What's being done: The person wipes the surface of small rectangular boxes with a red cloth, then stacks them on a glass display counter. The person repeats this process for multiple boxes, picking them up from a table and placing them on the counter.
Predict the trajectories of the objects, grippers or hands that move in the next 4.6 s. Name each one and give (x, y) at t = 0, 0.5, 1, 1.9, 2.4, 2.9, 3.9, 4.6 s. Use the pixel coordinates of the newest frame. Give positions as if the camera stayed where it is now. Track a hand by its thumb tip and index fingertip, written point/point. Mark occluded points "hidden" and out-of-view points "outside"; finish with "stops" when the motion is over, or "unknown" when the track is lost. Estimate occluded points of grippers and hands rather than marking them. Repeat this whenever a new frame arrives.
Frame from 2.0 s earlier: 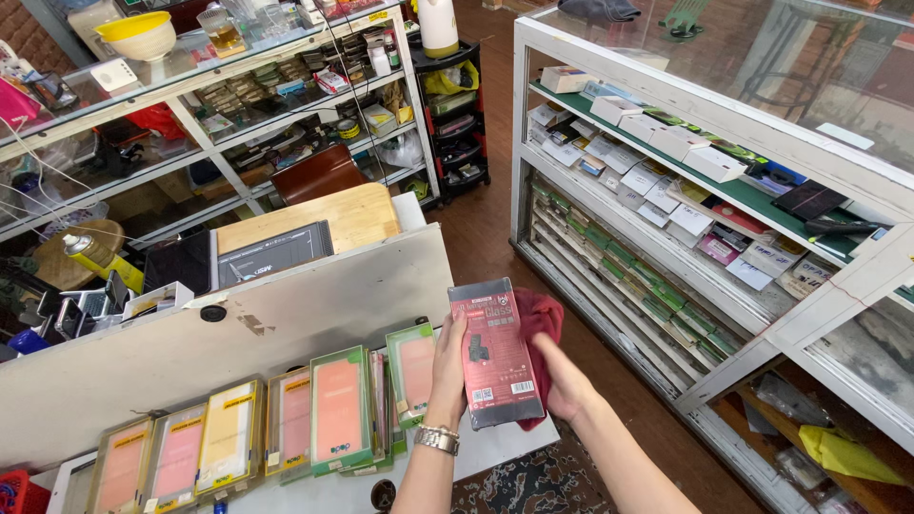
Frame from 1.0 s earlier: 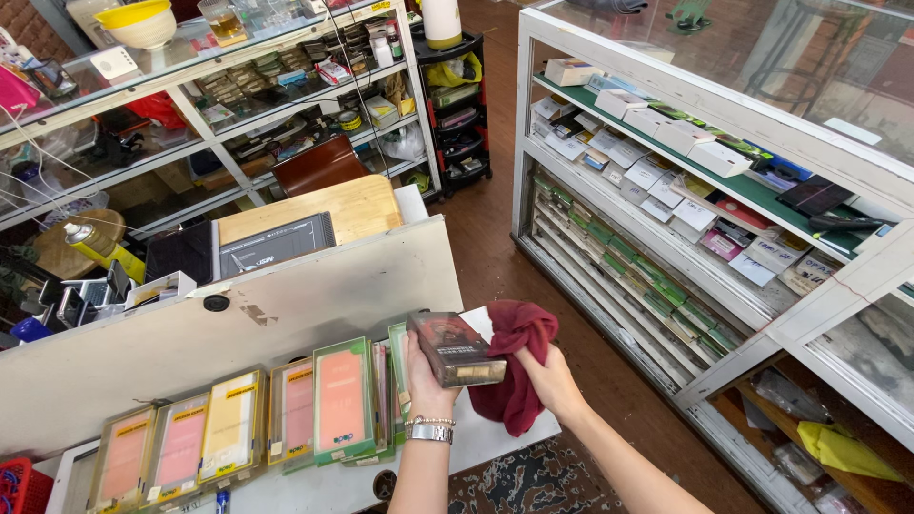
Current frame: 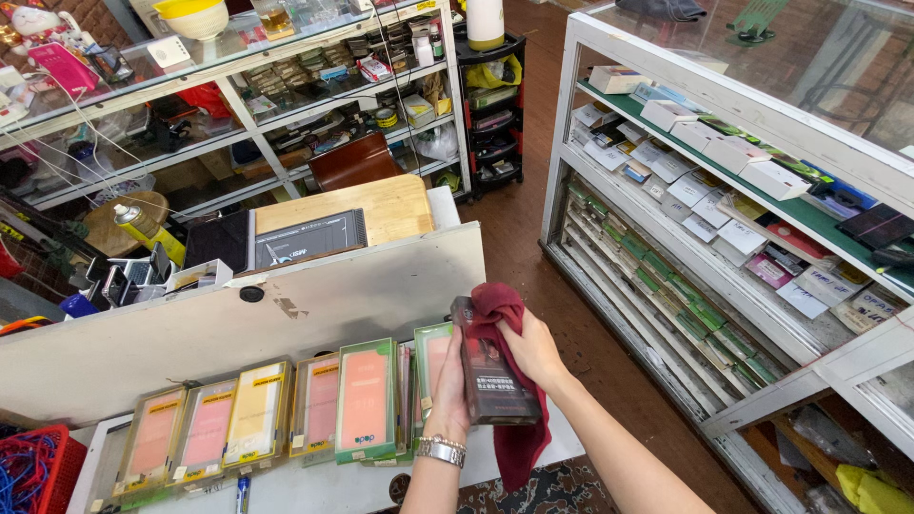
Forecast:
dark red and black box: (493, 368) (498, 370) (475, 349) (451, 352) (487, 352) (484, 342) (498, 387) (449, 333)
red cloth: (511, 343) (513, 293) (488, 324) (498, 363) (527, 380) (527, 392) (520, 325) (493, 385)
left hand: (456, 326)/(486, 330) (462, 332)/(495, 338) (495, 355)/(485, 340) (463, 334)/(410, 349) (504, 350)/(467, 313) (472, 335)/(452, 320) (474, 340)/(505, 341) (426, 328)/(458, 322)
right hand: (498, 322)/(500, 308) (510, 296)/(516, 282) (482, 320)/(482, 298) (500, 385)/(505, 348) (520, 355)/(509, 346) (528, 356)/(530, 333) (493, 334)/(506, 299) (501, 429)/(491, 379)

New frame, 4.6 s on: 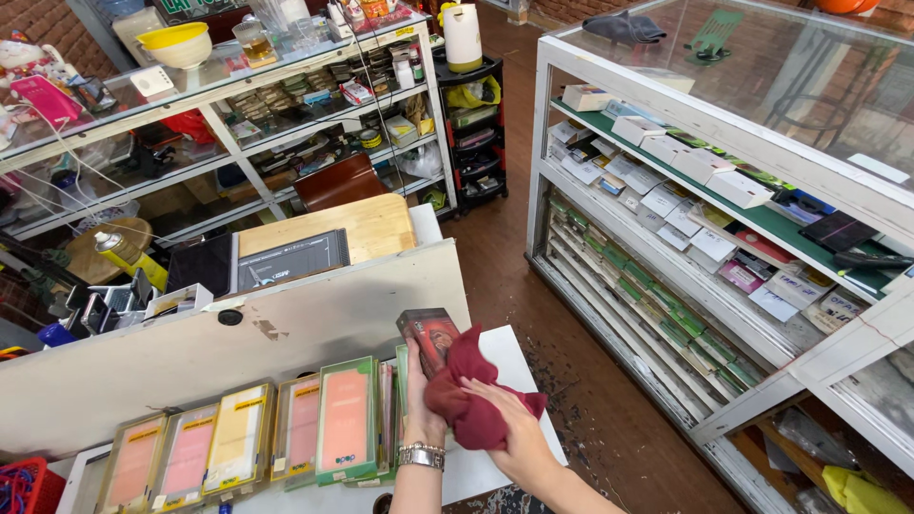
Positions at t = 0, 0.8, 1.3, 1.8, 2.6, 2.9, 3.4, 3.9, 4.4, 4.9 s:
dark red and black box: (433, 347) (417, 370) (476, 377) (477, 388) (465, 372) (461, 383) (461, 383) (461, 383) (461, 383) hidden
red cloth: (474, 397) (521, 401) (512, 438) (512, 438) (523, 414) (545, 417) (564, 380) (564, 380) hidden hidden
left hand: (407, 342)/(440, 335) (366, 361)/(402, 343) (437, 349)/(440, 344) (420, 368)/(427, 372) (491, 373)/(500, 374) (520, 372)/(527, 371) (566, 350)/(571, 345) (573, 290)/(578, 288) (588, 239)/(590, 237) (576, 214)/(577, 213)
right hand: (480, 440)/(470, 390) (521, 385)/(528, 373) (486, 374)/(478, 374) (480, 382)/(487, 373) (519, 446)/(521, 412) (551, 381)/(549, 369) (591, 348)/(587, 340) (595, 286)/(588, 282) (605, 241)/(598, 240) (590, 216)/(584, 219)

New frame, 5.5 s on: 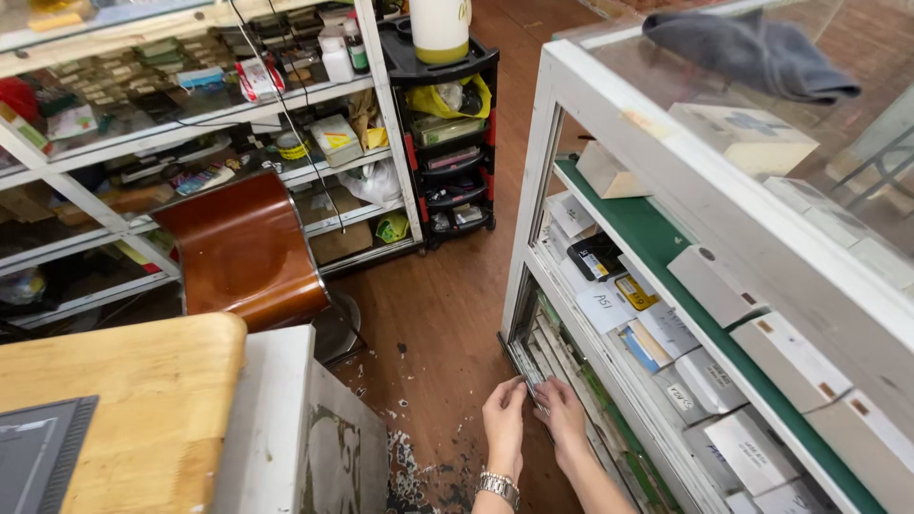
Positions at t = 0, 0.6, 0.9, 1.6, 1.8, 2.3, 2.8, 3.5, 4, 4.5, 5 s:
left hand: (520, 387)/(524, 381) (523, 352)/(525, 350) (522, 343)/(524, 340) (517, 333)/(522, 330) (515, 329)/(521, 329) (520, 327)/(527, 327) (515, 326)/(520, 326) (502, 328)/(496, 327) (502, 328)/(497, 326) (507, 322)/(494, 326) (493, 325)/(482, 328)
right hand: (550, 387)/(548, 381) (553, 354)/(553, 350) (550, 341)/(550, 339) (542, 334)/(542, 335) (533, 336)/(531, 338) (548, 341)/(543, 338) (546, 332)/(547, 333) (548, 340)/(546, 342) (556, 332)/(552, 333) (545, 341)/(545, 341) (527, 339)/(527, 339)

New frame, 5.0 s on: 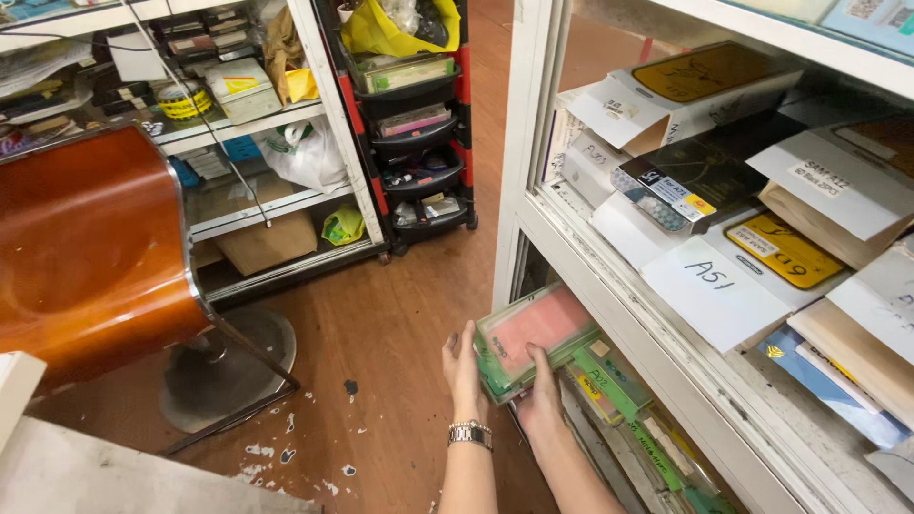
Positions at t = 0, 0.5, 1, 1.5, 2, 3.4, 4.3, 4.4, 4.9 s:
stack of green phone case boxes: (531, 338) (520, 341) (521, 353) (486, 379) outside hidden hidden hidden hidden
left hand: (474, 327)/(458, 335) (500, 348)/(457, 348) (495, 361)/(487, 353) (392, 395)/(418, 388) (331, 480)/(375, 481) unknown
right hand: (532, 348)/(530, 350) (568, 335)/(548, 351) (538, 346)/(522, 349) (501, 360)/(482, 368) outside unknown

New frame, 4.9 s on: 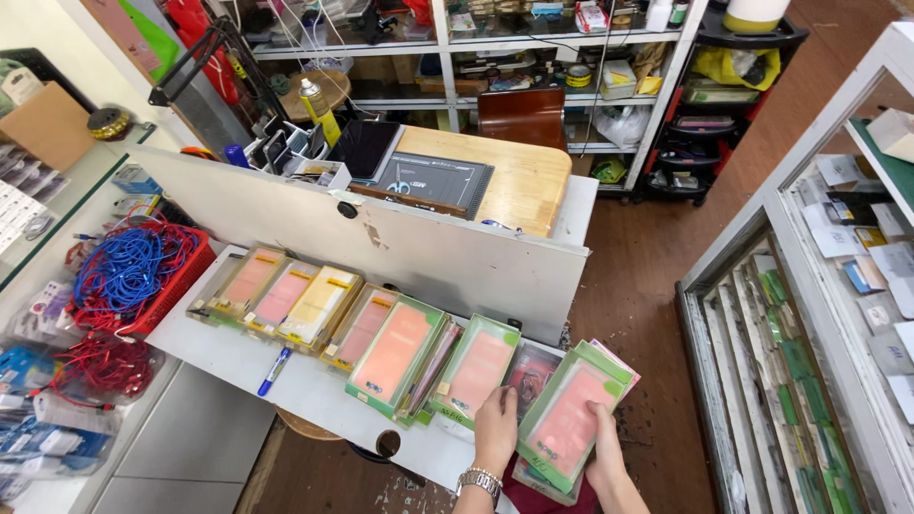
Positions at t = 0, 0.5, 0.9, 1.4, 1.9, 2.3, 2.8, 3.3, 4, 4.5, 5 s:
stack of green phone case boxes: (574, 418) (553, 404) (552, 404) (551, 400) (539, 386) stops
left hand: (511, 389)/(510, 390) (499, 395)/(498, 390) (499, 395)/(498, 390) (496, 395)/(494, 391) (480, 376)/(482, 369) (360, 375)/(368, 368) (185, 370)/(198, 362) (158, 315)/(159, 312) (244, 273)/(251, 281) (264, 280)/(273, 291) (260, 283)/(270, 288)
right hand: (591, 404)/(587, 403) (569, 391)/(569, 392) (573, 385)/(564, 389) (584, 382)/(571, 388) (532, 351)/(527, 348) (411, 340)/(409, 335) (256, 342)/(258, 340) (265, 297)/(275, 298) (276, 267)/(286, 280) (278, 272)/(289, 283) (276, 274)/(288, 283)

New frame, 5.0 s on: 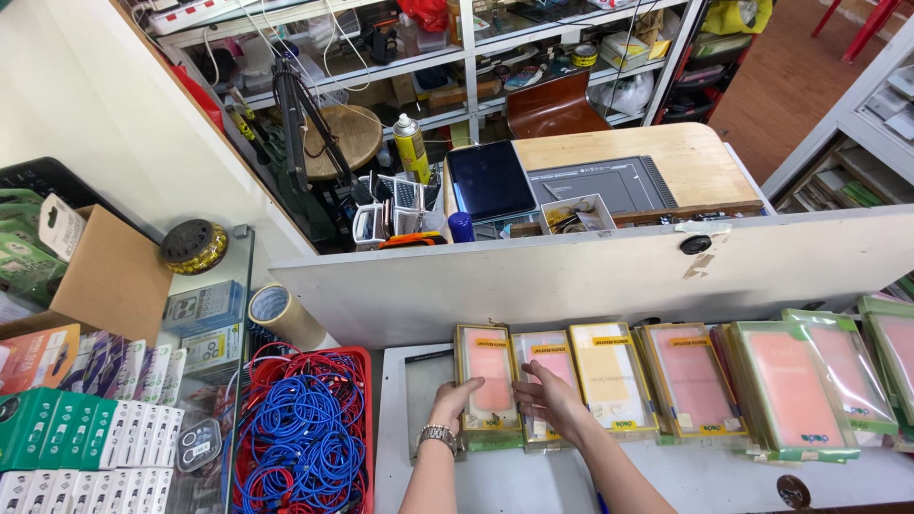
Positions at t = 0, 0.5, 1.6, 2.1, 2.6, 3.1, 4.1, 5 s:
stack of yellow phone case boxes: (487, 378) (490, 378) (849, 464) outside outside outside outside outside
left hand: (482, 380)/(478, 382) (486, 383)/(481, 384) (769, 400)/(785, 410) outside outside outside outside outside
right hand: (535, 362)/(523, 366) (556, 364)/(538, 366) outside/(834, 429) outside outside outside outside outside

